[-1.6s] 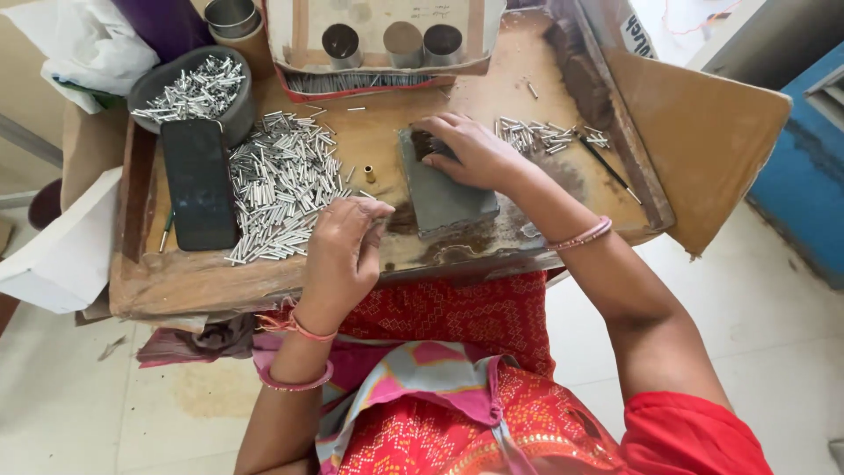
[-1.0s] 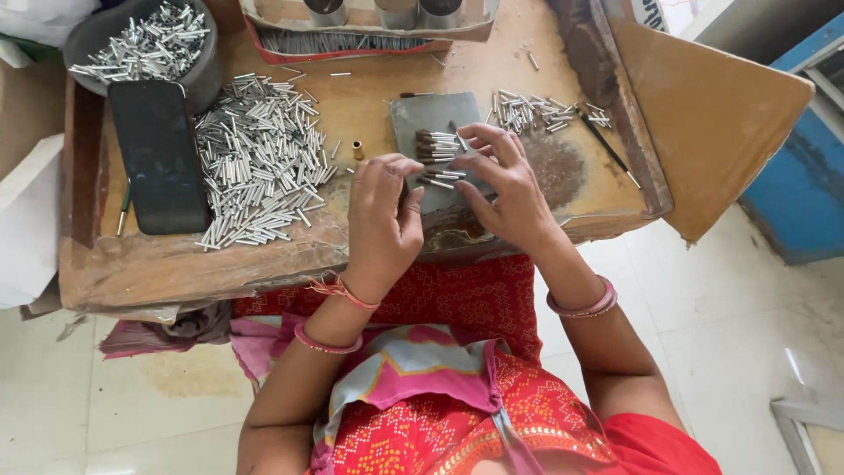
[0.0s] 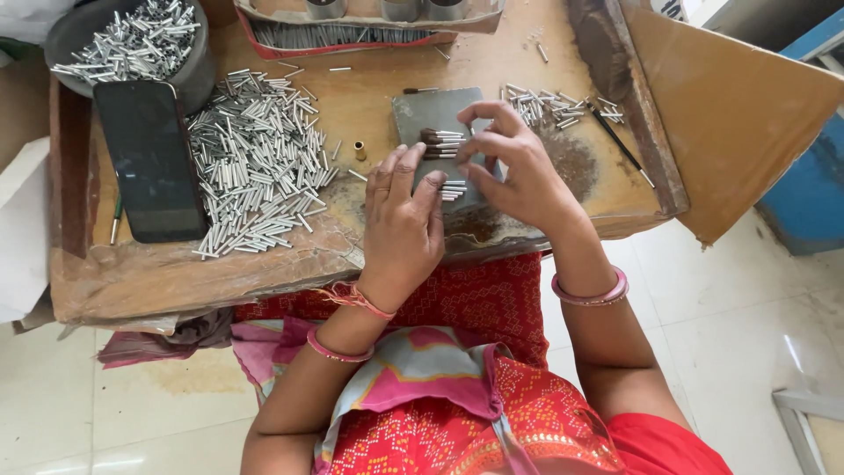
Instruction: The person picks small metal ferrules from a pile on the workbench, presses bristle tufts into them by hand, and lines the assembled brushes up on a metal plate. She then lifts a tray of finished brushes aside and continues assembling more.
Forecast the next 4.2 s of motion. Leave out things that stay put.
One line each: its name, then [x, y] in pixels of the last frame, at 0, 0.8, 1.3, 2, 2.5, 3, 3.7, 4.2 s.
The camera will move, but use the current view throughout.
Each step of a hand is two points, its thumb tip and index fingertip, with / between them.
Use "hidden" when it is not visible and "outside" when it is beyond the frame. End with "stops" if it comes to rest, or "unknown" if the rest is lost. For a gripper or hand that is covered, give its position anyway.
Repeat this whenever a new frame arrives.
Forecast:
bunch of brown-bristled brush tips: [443, 149] [446, 147] [447, 151] [446, 153] [446, 152] [446, 152] [448, 177] [447, 171]
left hand: [437, 199]/[437, 175] [441, 198]/[438, 182] [441, 197]/[438, 183] [443, 197]/[445, 176] [443, 196]/[444, 177] [445, 197]/[444, 177] [447, 195]/[431, 149] [447, 193]/[423, 145]
right hand: [463, 175]/[461, 158] [465, 165]/[464, 144] [462, 145]/[463, 134] [463, 146]/[459, 130] [466, 137]/[459, 127] [461, 142]/[456, 128] [452, 128]/[452, 118] [470, 130]/[477, 128]

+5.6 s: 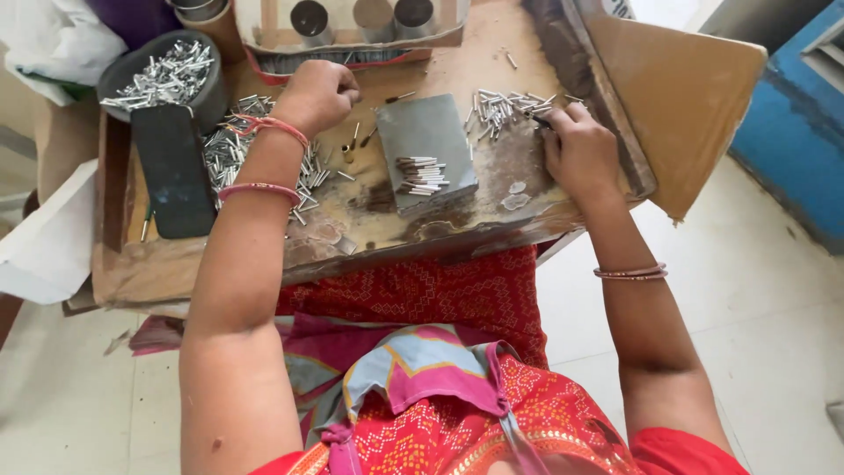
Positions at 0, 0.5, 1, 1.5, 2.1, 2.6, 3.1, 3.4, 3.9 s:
thin dark-handled tool: [542, 121] [545, 124] [549, 128] [554, 133] [547, 137] [534, 190] [489, 208] [474, 227] [483, 259]
silver ferrule with brown bristles: [368, 137] [368, 137] [368, 137] [368, 137] [426, 155] [497, 177] [462, 196] [457, 216] [463, 248]
left hand: [355, 92]/[357, 93] [346, 116]/[341, 104] [386, 126]/[384, 118] [442, 76]/[430, 86] [417, 156]/[419, 158] [505, 186]/[500, 164] [453, 188]/[455, 187] [446, 204]/[446, 203] [453, 238]/[448, 232]
right hand: [546, 131]/[545, 118] [545, 134]/[548, 124] [552, 136]/[553, 127] [554, 141]/[557, 134] [550, 148]/[557, 146] [508, 187]/[517, 178] [497, 213]/[487, 196] [488, 234]/[472, 209] [488, 259]/[480, 245]

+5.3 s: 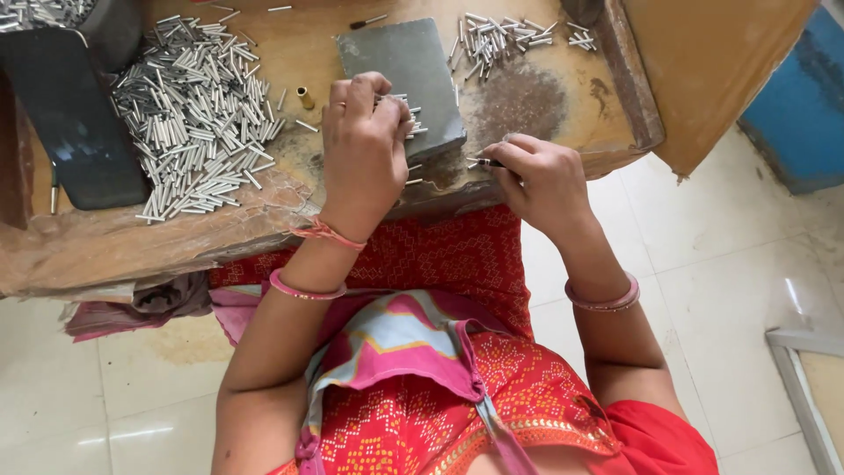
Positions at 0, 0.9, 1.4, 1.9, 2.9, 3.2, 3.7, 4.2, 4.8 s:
thin dark-handled tool: [493, 164] [495, 165] [493, 162] [497, 159] [469, 206] [477, 222] [509, 244] stops
silver ferrule with brown bristles: hidden hidden hidden hidden [450, 193] [458, 208] [473, 229] [467, 226] [470, 233]
left hand: [403, 125]/[403, 118] [395, 204]/[389, 182] [380, 150]/[381, 140] [400, 132]/[387, 89] [444, 183]/[438, 179] [452, 204]/[445, 193] [459, 228]/[464, 217] [469, 231]/[466, 223] [463, 224]/[455, 222]
right hand: [499, 164]/[488, 154] [495, 166]/[489, 159] [493, 163]/[489, 157] [490, 164]/[497, 158] [477, 205]/[463, 179] [472, 215]/[466, 179] [475, 234]/[488, 228] [479, 233]/[483, 231] [478, 237]/[483, 236]

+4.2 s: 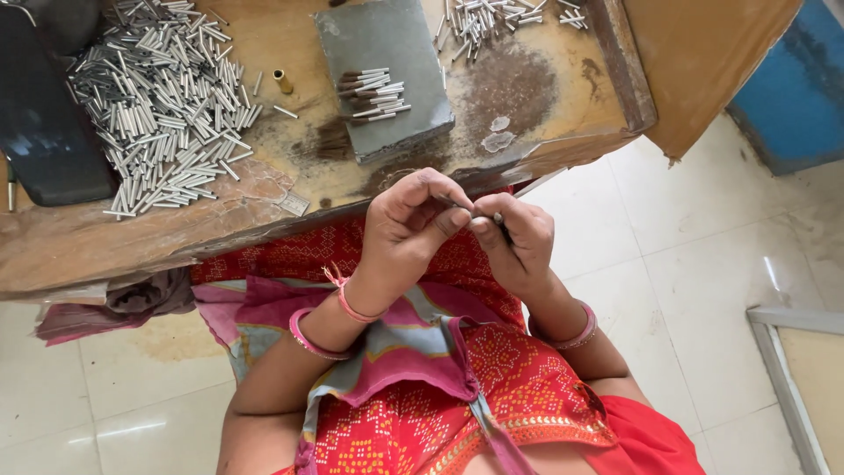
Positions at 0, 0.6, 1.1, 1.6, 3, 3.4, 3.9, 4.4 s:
thin dark-handled tool: [504, 230] [504, 231] [544, 16] [536, 102] [498, 188] [522, 207] [518, 211] [535, 96]
silver ferrule with brown bristles: hidden hidden hidden [497, 97] [468, 163] [486, 187] [483, 196] hidden
left hand: [465, 213]/[462, 205] [458, 206]/[450, 205] [415, 121]/[408, 116] [494, 97]/[490, 74] [465, 161]/[465, 154] [476, 193]/[480, 180] [482, 199]/[478, 189] [389, 114]/[379, 95]
right hand: [475, 215]/[479, 213] [473, 219]/[479, 218] [541, 28]/outside [519, 90]/[527, 82] [496, 183]/[488, 148] [487, 197]/[502, 194] [490, 200]/[496, 200] [531, 97]/[541, 94]

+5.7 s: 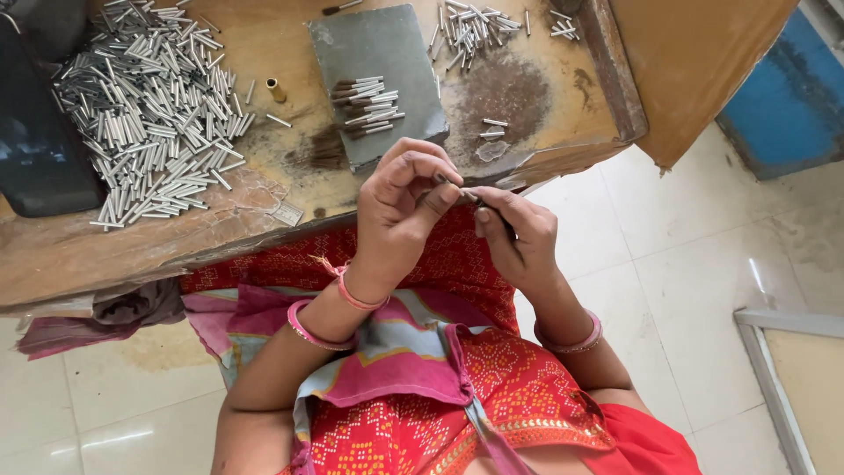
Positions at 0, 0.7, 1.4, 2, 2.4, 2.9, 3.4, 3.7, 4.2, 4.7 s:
thin dark-handled tool: [498, 218] [506, 228] [507, 109] [522, 169] [491, 182] [483, 215] [512, 246] [518, 250] [514, 270] [505, 270]
silver ferrule with brown bristles: [456, 189] [472, 213] hidden hidden hidden hidden hidden hidden hidden hidden
silver ferrule with brown bristles: hidden hidden hidden [475, 162] [465, 169] [472, 207] [480, 224] [484, 230] [482, 245] [475, 252]
left hand: [455, 188]/[453, 182] [468, 213]/[463, 205] [392, 118]/[387, 98] [472, 150]/[467, 149] [458, 163]/[456, 157] [468, 200]/[465, 192] [471, 227]/[471, 215] [471, 226]/[471, 222] [473, 240]/[472, 233] [472, 240]/[466, 234]
right hand: [482, 206]/[474, 189] [471, 217]/[485, 212] [498, 111]/[505, 103] [486, 162]/[495, 148] [498, 183]/[487, 158] [478, 212]/[478, 167] [476, 228]/[485, 215] [483, 231]/[495, 232] [480, 244]/[489, 242] [473, 246]/[475, 242]

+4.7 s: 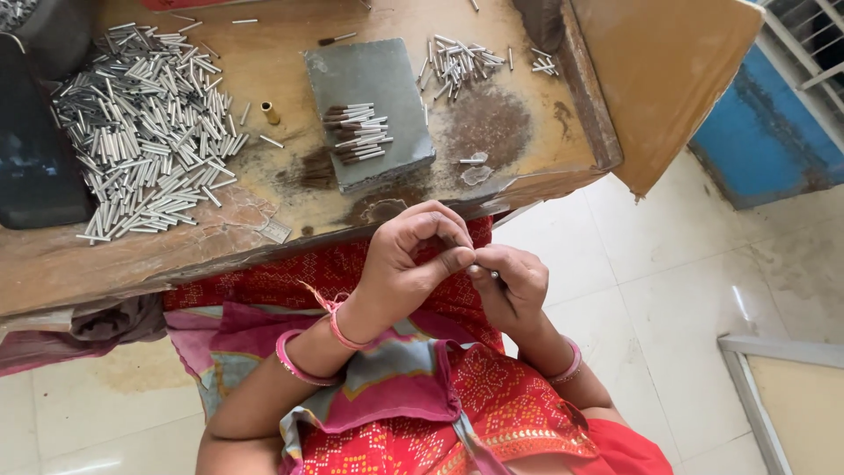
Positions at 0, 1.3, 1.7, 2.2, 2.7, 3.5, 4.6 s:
thin dark-handled tool: [501, 285] hidden hidden hidden hidden hidden [492, 256]
silver ferrule with brown bristles: [472, 267] [454, 242] hidden hidden hidden hidden [472, 240]
left hand: [470, 255]/[464, 249] [450, 235]/[445, 233] [453, 236]/[448, 233] [460, 240]/[453, 237] [467, 247]/[459, 244] [479, 255]/[472, 245] [468, 240]/[464, 237]
right hand: [470, 261]/[473, 257] [423, 290]/[419, 276] [426, 289]/[419, 273] [425, 287]/[420, 272] [422, 289]/[412, 269] [411, 301]/[402, 273] [471, 261]/[460, 251]

